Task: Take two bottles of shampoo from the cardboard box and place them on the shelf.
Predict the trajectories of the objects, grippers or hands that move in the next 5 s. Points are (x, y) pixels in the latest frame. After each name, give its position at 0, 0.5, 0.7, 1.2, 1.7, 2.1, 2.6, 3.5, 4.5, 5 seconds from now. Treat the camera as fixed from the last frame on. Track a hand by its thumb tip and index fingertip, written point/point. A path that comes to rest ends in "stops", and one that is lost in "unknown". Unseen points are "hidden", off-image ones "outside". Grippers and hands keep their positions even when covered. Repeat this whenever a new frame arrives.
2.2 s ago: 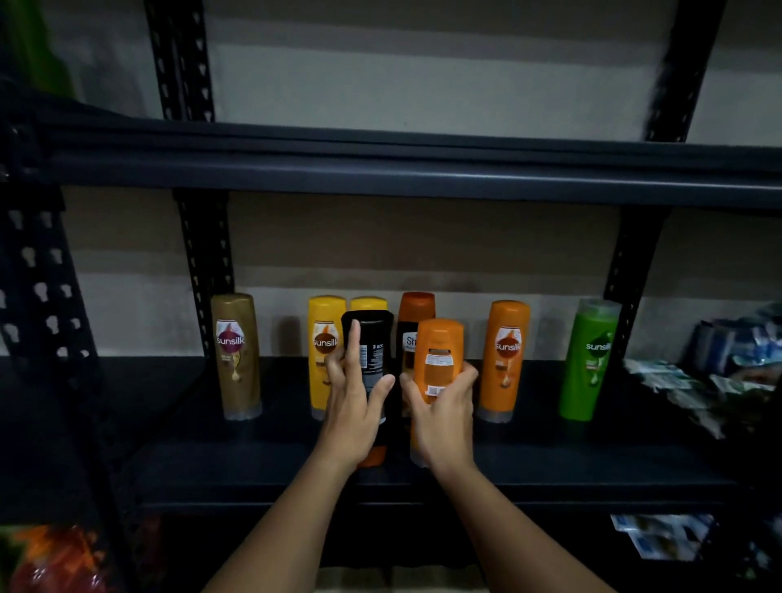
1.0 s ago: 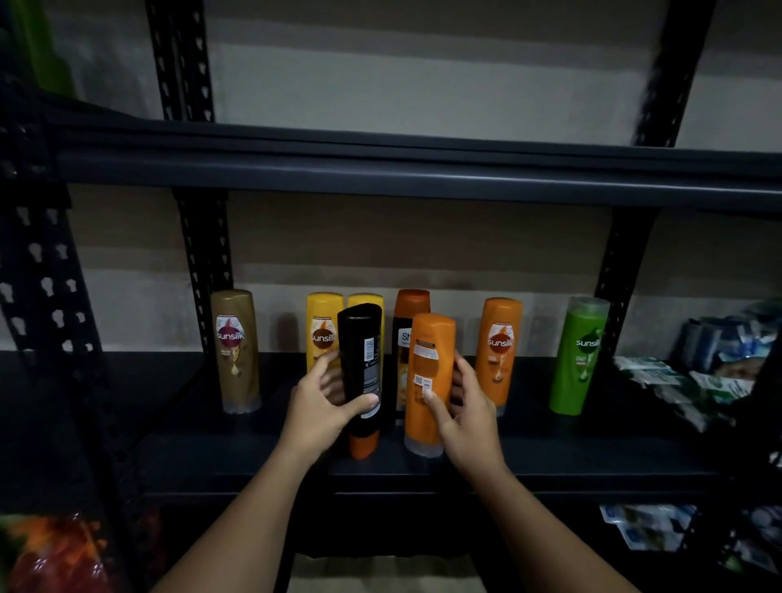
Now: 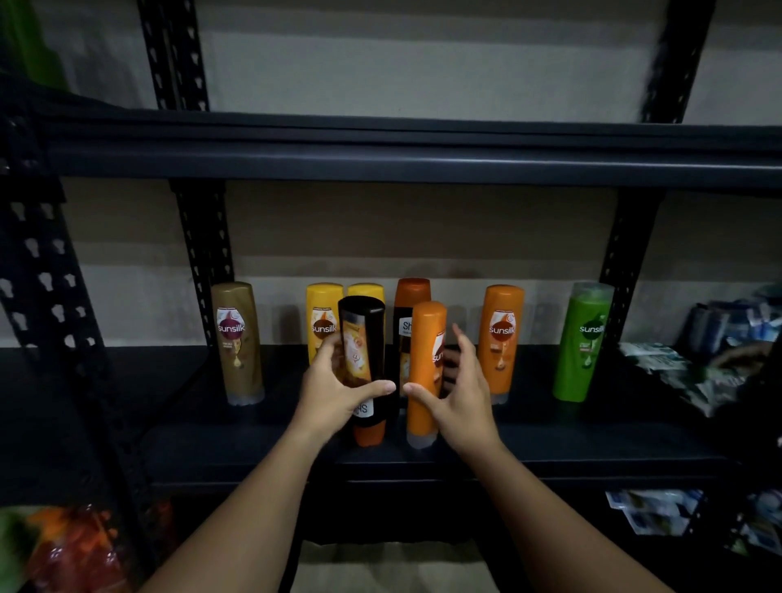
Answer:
black Safi Shayla bottle with orange cap: (364, 369) (366, 369) (366, 369) (366, 370) (335, 353) (299, 355) (289, 362) stops
orange Sunsilk bottle: (426, 373) (431, 373) (433, 372) (446, 372) (446, 372) (445, 372) (442, 372) (443, 371) (556, 373) (550, 354)
left hand: (394, 384)/(346, 329) (391, 384)/(350, 332) (397, 386)/(341, 323) (328, 388)/(390, 371) (326, 367)/(352, 339) (325, 369)/(280, 340) (322, 374)/(270, 351) (356, 406)/(350, 370) (495, 453)/(495, 419) (494, 453)/(493, 418)
right hand: (406, 385)/(458, 325) (400, 392)/(454, 334) (402, 388)/(455, 342) (411, 392)/(460, 342) (413, 393)/(462, 342) (413, 392)/(462, 341) (413, 392)/(463, 344) (415, 417)/(462, 366) (520, 417)/(568, 377) (520, 394)/(563, 364)

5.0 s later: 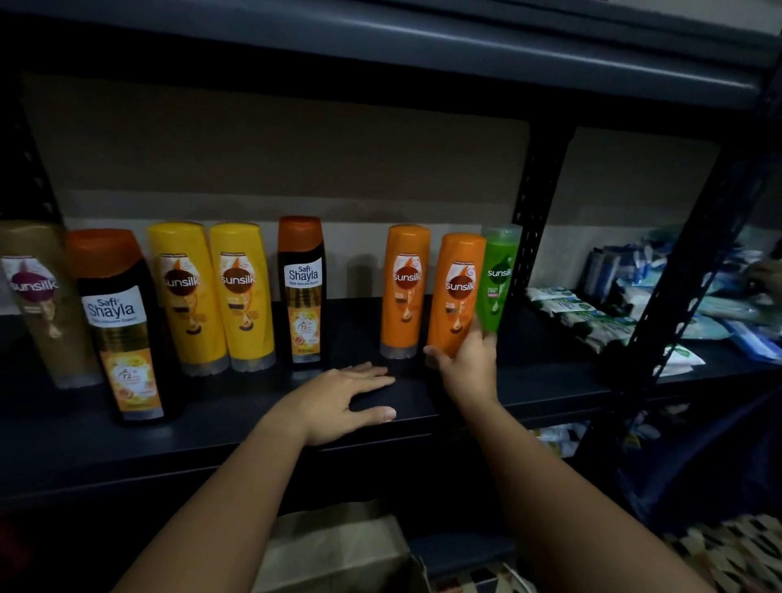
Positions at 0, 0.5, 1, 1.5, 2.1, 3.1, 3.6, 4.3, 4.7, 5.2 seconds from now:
black Safi Shayla bottle with orange cap: (123, 326) (123, 326) (123, 326) (123, 326) (123, 326) (132, 325) (216, 328) (365, 309) (359, 295) (359, 292)
left hand: (394, 413)/(397, 374) (394, 413)/(397, 375) (395, 413)/(398, 374) (394, 413)/(397, 374) (394, 413)/(396, 373) (48, 471)/(65, 404) (145, 456)/(151, 392) (300, 441)/(308, 377) (299, 444)/(307, 376) (302, 433)/(307, 376)
right hand: (427, 346)/(471, 312) (421, 336)/(454, 310) (418, 336)/(453, 307) (421, 346)/(455, 305) (421, 347)/(457, 308) (74, 378)/(160, 300) (179, 371)/(239, 300) (338, 344)/(376, 304) (335, 327)/(363, 303) (340, 333)/(365, 309)

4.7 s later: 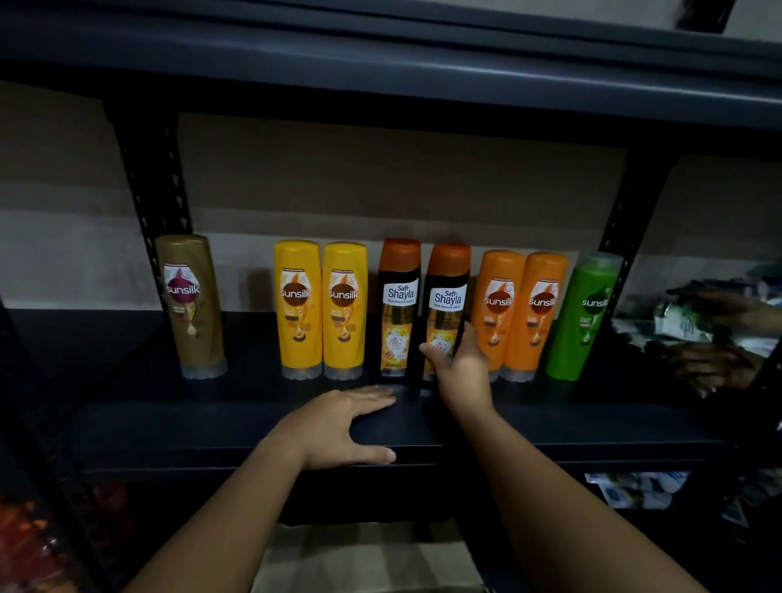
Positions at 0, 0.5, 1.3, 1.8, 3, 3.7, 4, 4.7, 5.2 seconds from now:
left hand: (393, 455)/(397, 389) (399, 445)/(398, 390) (398, 370)/(386, 336) (395, 352)/(385, 340) (354, 533)/(352, 510) outside outside outside outside
right hand: (426, 345)/(451, 323) (429, 351)/(452, 329) (438, 358)/(454, 331) (438, 358)/(453, 330) (438, 511)/(455, 471) outside outside outside outside

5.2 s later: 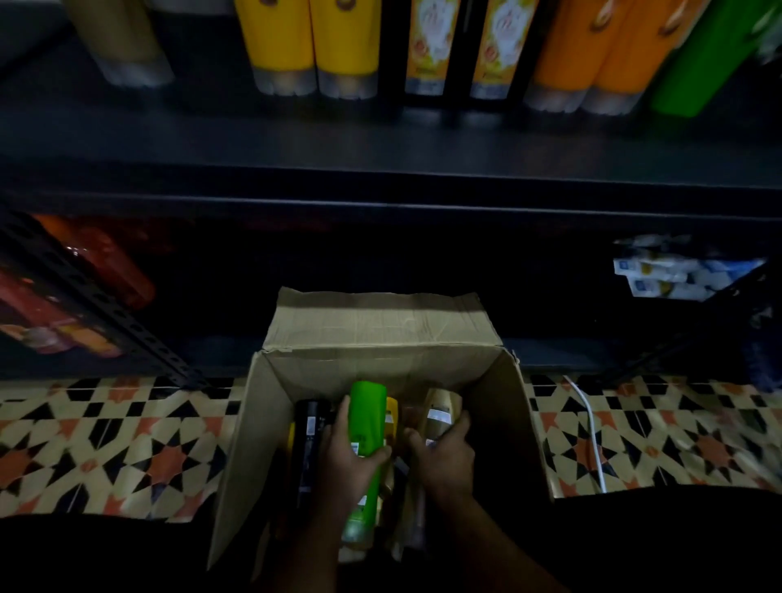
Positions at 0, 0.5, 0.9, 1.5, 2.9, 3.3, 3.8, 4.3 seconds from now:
green Sunsilk bottle: (364, 459) (356, 378) (346, 197) (355, 24) (336, 27) (345, 31) stops
gold Sunsilk bottle: (433, 459) (425, 392) (453, 208) outside (459, 6) (453, 10) stops
left hand: (394, 452)/(350, 401) (395, 388)/(319, 318) (409, 181)/(260, 10) outside (353, 44)/outside (366, 44)/outside (366, 27)/outside (353, 30)/outside
right hand: (409, 432)/(461, 413) (401, 363)/(457, 328) (409, 134)/(544, 51) outside (427, 36)/outside (412, 57)/outside (420, 59)/outside (418, 59)/outside

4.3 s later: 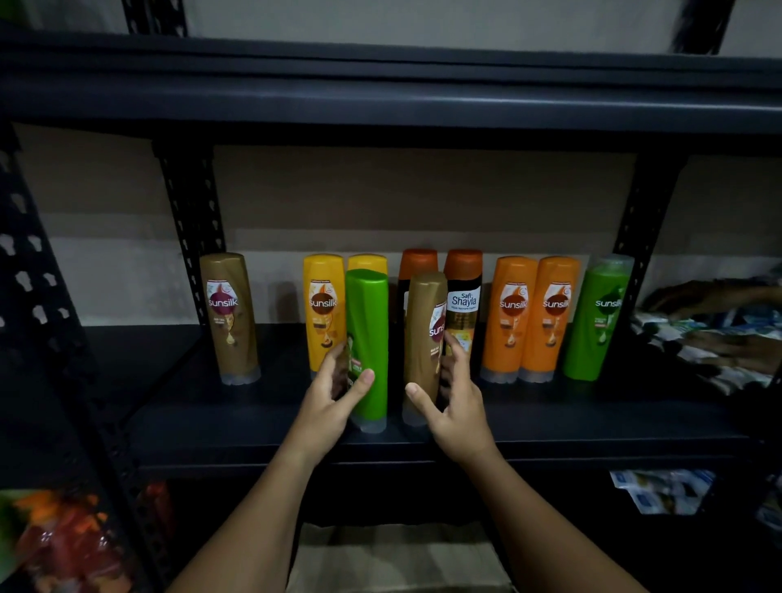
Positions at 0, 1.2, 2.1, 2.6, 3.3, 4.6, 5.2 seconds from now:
green Sunsilk bottle: (368, 350) (364, 348) (364, 349) (320, 332) (326, 345) (414, 344) (469, 345)
gold Sunsilk bottle: (424, 348) (425, 347) (430, 347) (428, 346) (429, 346) (483, 347) (535, 350)
left hand: (374, 375)/(358, 340) (389, 396)/(367, 357) (341, 352)/(386, 345) (299, 372)/(288, 313) (369, 375)/(309, 345) (435, 396)/(407, 345) (487, 422)/(459, 368)
right hand: (409, 384)/(445, 331) (399, 390)/(445, 335) (409, 388)/(444, 342) (407, 385)/(446, 339) (409, 386)/(444, 339) (461, 394)/(484, 354) (509, 400)/(532, 361)

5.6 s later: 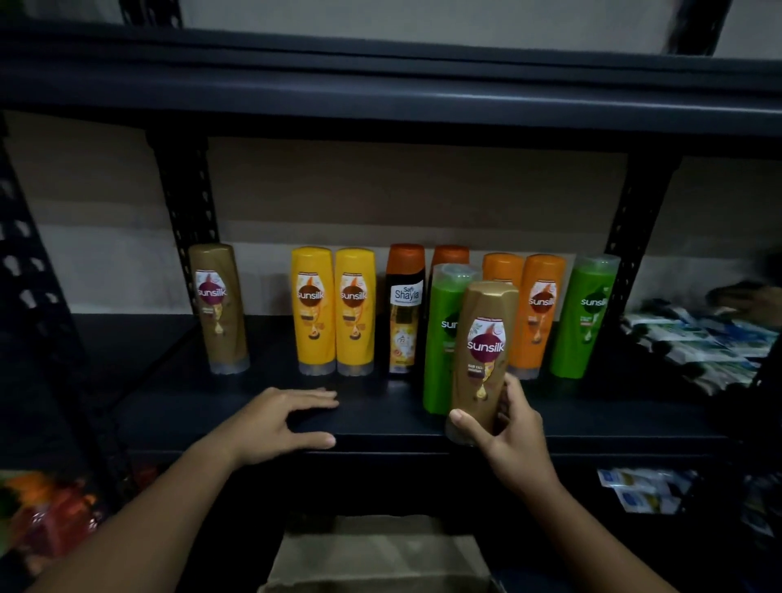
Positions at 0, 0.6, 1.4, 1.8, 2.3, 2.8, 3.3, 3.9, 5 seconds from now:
gold Sunsilk bottle: (481, 362) (336, 347) (266, 331) (258, 315) (260, 310) stops
left hand: (332, 441)/(343, 398) (222, 438)/(234, 392) (222, 439)/(233, 391) (223, 439)/(233, 391) (222, 439)/(233, 391) (223, 439)/(233, 391) (223, 438)/(233, 390) (223, 438)/(233, 391) (454, 404)/(427, 355)
right hand: (453, 418)/(478, 376) (313, 403)/(344, 367) (256, 381)/(288, 344) (251, 357)/(282, 332) (254, 352)/(282, 328) (255, 349)/(286, 327) (256, 349)/(283, 334) (265, 371)/(278, 358) (513, 444)/(512, 404)

